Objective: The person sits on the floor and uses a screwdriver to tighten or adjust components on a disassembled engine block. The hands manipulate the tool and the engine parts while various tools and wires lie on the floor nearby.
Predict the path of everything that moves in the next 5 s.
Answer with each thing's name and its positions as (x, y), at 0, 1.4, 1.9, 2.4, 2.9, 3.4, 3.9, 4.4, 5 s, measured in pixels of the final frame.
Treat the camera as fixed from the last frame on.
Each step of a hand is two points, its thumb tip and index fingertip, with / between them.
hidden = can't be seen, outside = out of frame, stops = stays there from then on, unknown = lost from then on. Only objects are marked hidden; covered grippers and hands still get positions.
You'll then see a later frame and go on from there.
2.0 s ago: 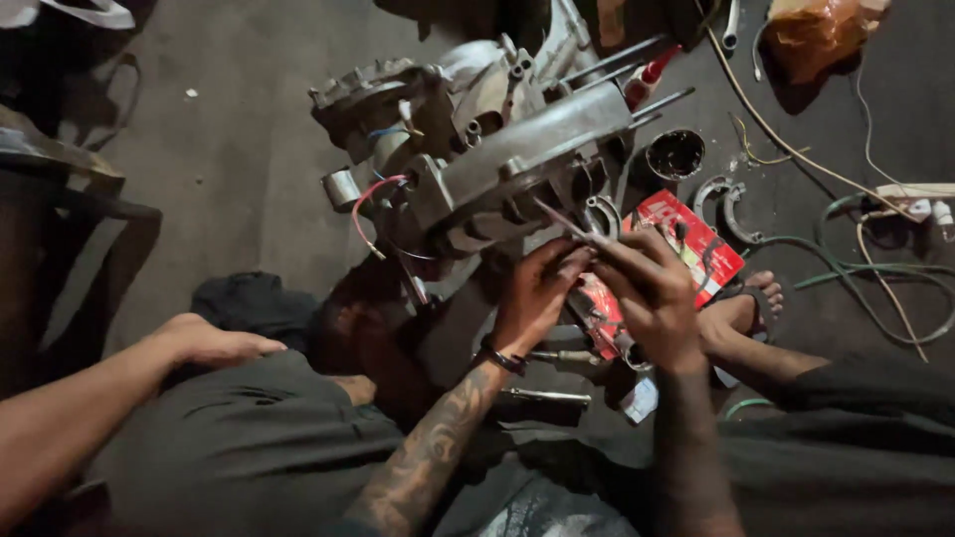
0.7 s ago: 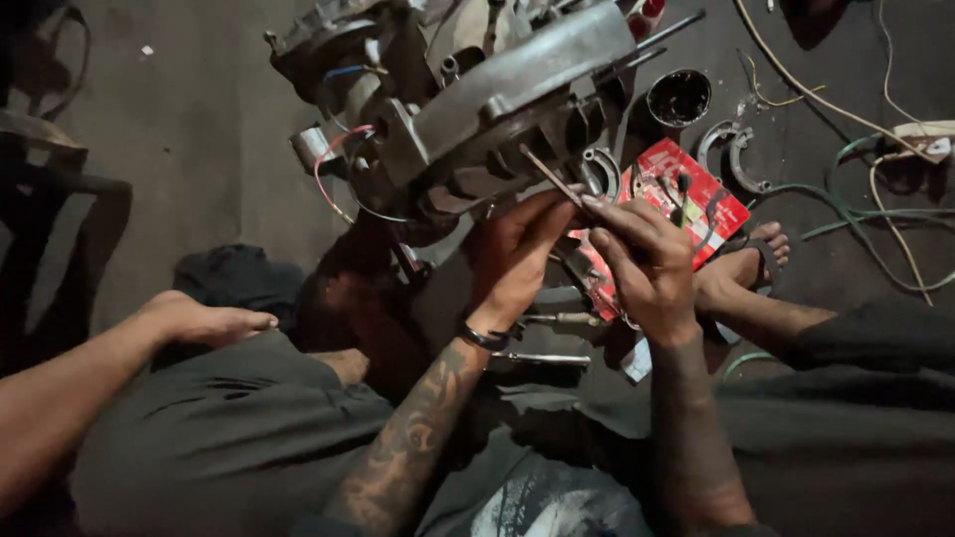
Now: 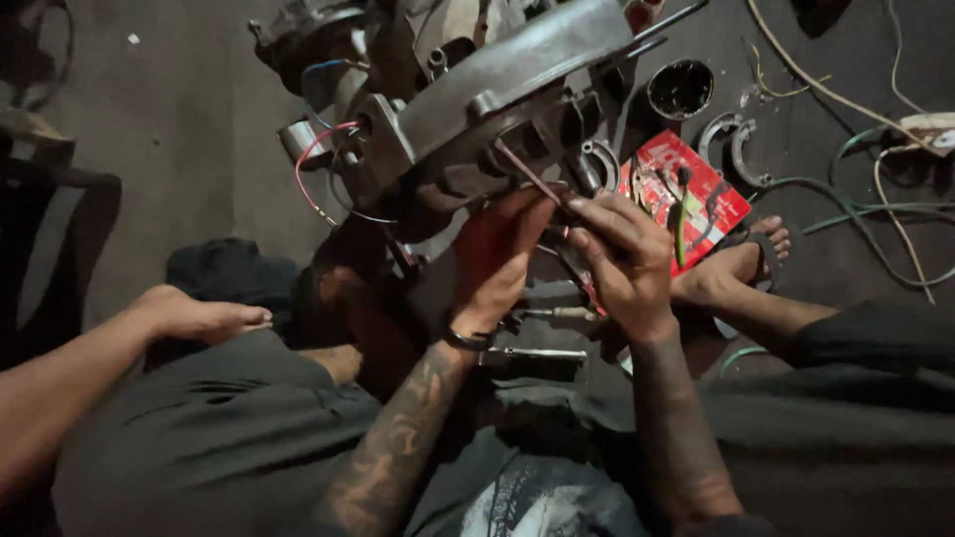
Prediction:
screwdriver with yellow and black handle: (555, 198) (560, 193) (574, 194) (551, 199) (553, 198) (553, 202) (548, 203) (567, 203) (549, 204)
left hand: (545, 219)/(554, 202) (548, 214)/(558, 201) (565, 205)/(576, 206) (547, 207)/(556, 204) (554, 198)/(566, 209) (555, 209)/(560, 218) (541, 206)/(549, 211) (570, 212)/(572, 216) (549, 201)/(550, 216)
right hand: (578, 233)/(571, 206) (574, 232)/(576, 201) (581, 229)/(581, 200) (566, 236)/(562, 203) (561, 239)/(563, 209) (566, 237)/(564, 210) (557, 236)/(558, 209) (576, 238)/(579, 209) (556, 242)/(560, 211)

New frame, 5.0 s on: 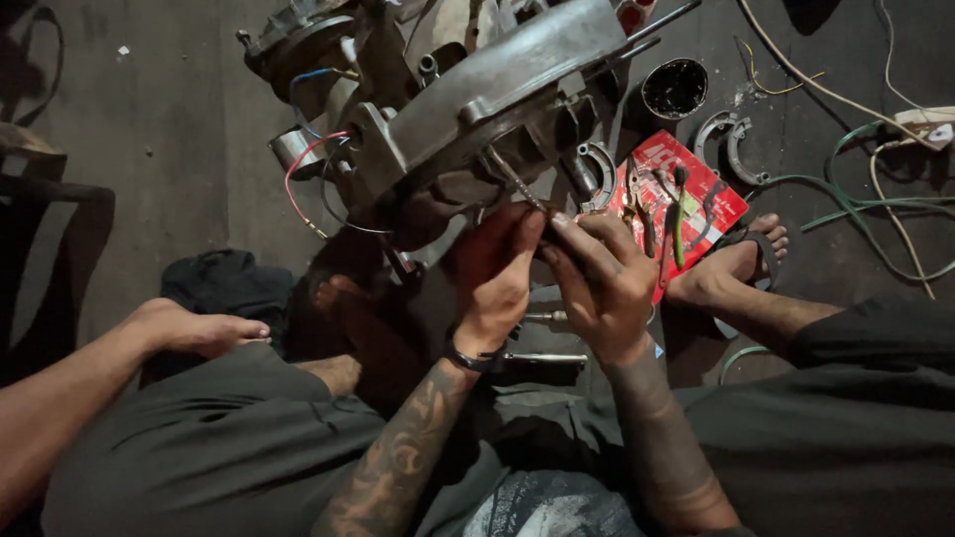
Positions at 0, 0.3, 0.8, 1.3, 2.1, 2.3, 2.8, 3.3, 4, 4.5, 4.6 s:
screwdriver with yellow and black handle: (543, 209) (547, 205) (554, 207) (554, 208) (545, 209) (541, 212) (540, 214) (533, 200) (583, 243) (617, 229) (623, 223)
left hand: (543, 206)/(544, 221) (546, 205)/(546, 222) (551, 207)/(557, 217) (549, 208)/(565, 208) (536, 218)/(554, 219) (535, 220)/(554, 220) (537, 220)/(553, 220) (527, 200)/(541, 211) (573, 244)/(569, 228) (451, 208)/(467, 200) (455, 205)/(463, 199)
right hand: (551, 247)/(554, 216) (559, 245)/(557, 216) (564, 247)/(565, 216) (556, 242)/(572, 213) (543, 252)/(556, 218) (544, 255)/(553, 221) (550, 255)/(553, 221) (548, 241)/(549, 210) (590, 260)/(595, 234) (626, 250)/(625, 225) (630, 249)/(630, 223)

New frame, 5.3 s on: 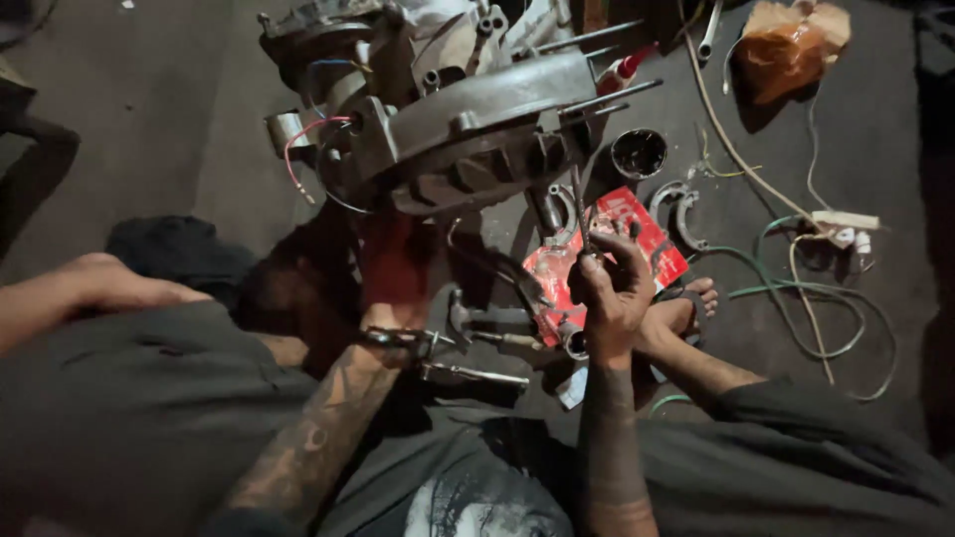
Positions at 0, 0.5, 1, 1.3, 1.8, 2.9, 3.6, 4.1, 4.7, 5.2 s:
screwdriver with yellow and black handle: (586, 243) (545, 249) (551, 237) (551, 236) (535, 217) (523, 213) (526, 225) (524, 222) (523, 222) (533, 219)
left hand: (447, 230)/(440, 220) (448, 236)/(444, 230) (491, 252)/(491, 246) (534, 240)/(532, 217) (541, 229)/(550, 224) (527, 225)/(528, 221) (527, 233)/(530, 230) (526, 230)/(531, 227) (525, 229)/(523, 223) (525, 238)/(530, 229)
right hand: (598, 260)/(605, 239) (548, 263)/(552, 240) (567, 247)/(556, 232) (566, 246)/(556, 229) (545, 238)/(544, 219) (529, 241)/(528, 218) (533, 250)/(532, 230) (531, 247)/(529, 227) (534, 248)/(531, 225) (541, 239)/(540, 221)

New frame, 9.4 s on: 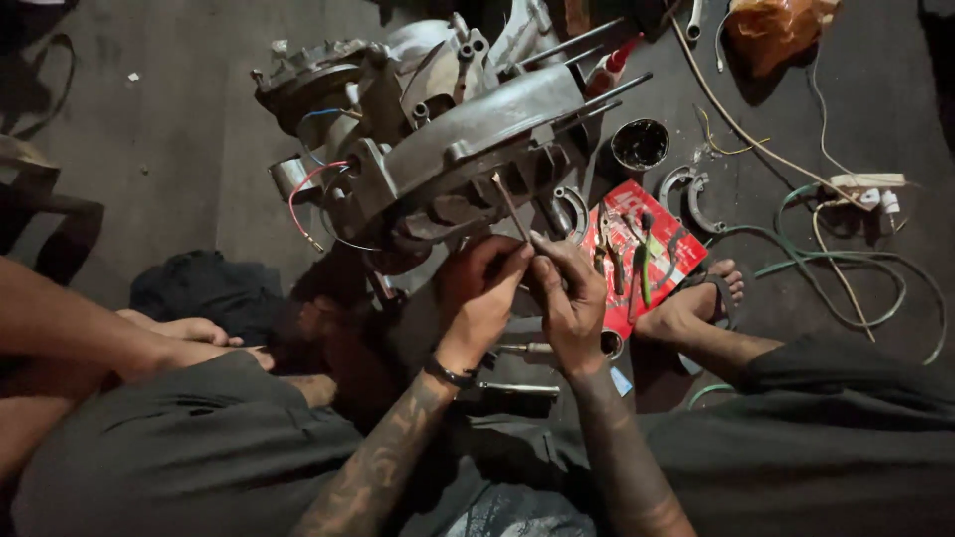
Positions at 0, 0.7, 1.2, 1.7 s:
left hand: (530, 244)/(526, 252) (525, 243)/(526, 246) (522, 245)/(524, 230) (524, 233)/(537, 220)

